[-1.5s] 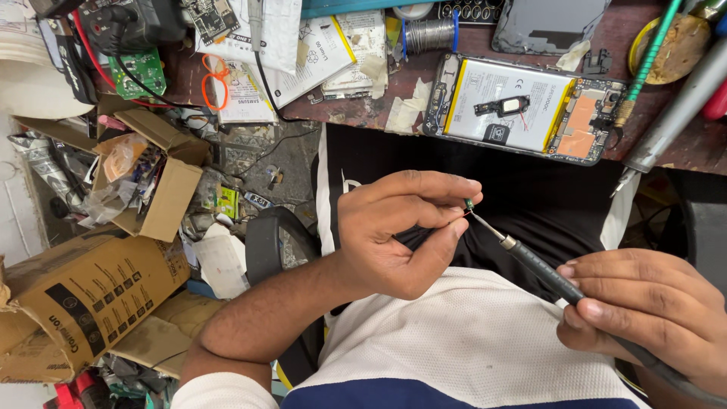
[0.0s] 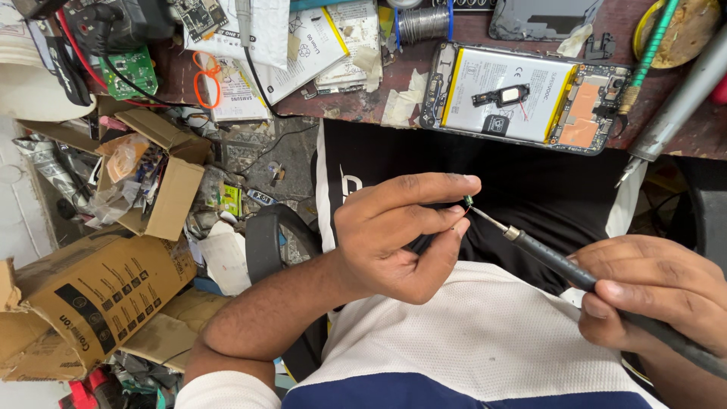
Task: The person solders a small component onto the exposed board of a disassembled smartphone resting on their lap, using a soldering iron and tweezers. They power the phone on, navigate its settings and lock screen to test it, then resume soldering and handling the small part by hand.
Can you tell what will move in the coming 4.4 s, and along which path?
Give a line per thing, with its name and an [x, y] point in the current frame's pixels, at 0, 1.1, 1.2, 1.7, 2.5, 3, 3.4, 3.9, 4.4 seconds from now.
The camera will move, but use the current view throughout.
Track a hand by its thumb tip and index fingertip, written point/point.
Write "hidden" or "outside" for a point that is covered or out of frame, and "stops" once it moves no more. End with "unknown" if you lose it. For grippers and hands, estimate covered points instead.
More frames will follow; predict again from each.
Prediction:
black-handled soldering iron: [557, 262] [542, 266] [540, 265] [556, 267] [574, 228] [661, 212] [607, 191] [599, 183] outside
tiny green circuit component: [468, 201] [463, 195] [463, 196] [461, 189] [341, 9] hidden hidden hidden hidden
small black component with thin wires: [419, 242] [409, 234] [409, 234] [409, 230] [325, 68] [412, 159] [472, 222] [515, 231] [566, 242]
left hand: [455, 215]/[454, 216] [449, 210]/[448, 214] [449, 210]/[448, 214] [450, 204]/[448, 210] [348, 34]/[345, 40] [390, 120]/[389, 117] [476, 197]/[485, 191] [487, 228]/[495, 214] [517, 293]/[512, 271]
right hand: [571, 286]/[597, 282] [548, 285]/[561, 296] [546, 285]/[560, 297] [565, 283]/[585, 295] [577, 258]/[611, 262] [636, 259]/[669, 242] [544, 245]/[592, 242] [495, 257]/[578, 245] [555, 245]/[647, 282]

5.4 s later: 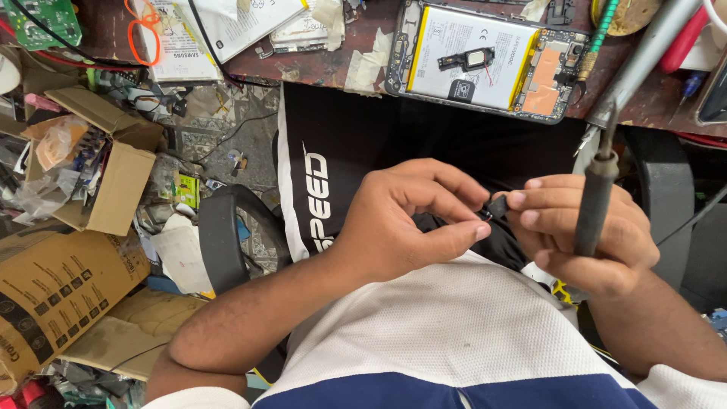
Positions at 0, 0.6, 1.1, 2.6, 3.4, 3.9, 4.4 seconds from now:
black-handled soldering iron: [594, 204] [635, 201] [604, 284] [586, 276] [571, 270] [632, 250] [597, 210]
small black component with thin wires: [496, 208] [451, 208] [453, 230] [451, 225] [455, 224] [444, 196] hidden
left hand: [477, 231]/[468, 226] [453, 235]/[434, 241] [457, 235]/[451, 238] [460, 227]/[457, 226] [458, 231]/[460, 228] [446, 208]/[442, 210] outside
right hand: [501, 229]/[540, 243] [659, 267]/[671, 214] [701, 335]/[620, 263] [678, 334]/[608, 256] [665, 330]/[609, 256] [686, 290]/[641, 239] [631, 212]/[621, 201]

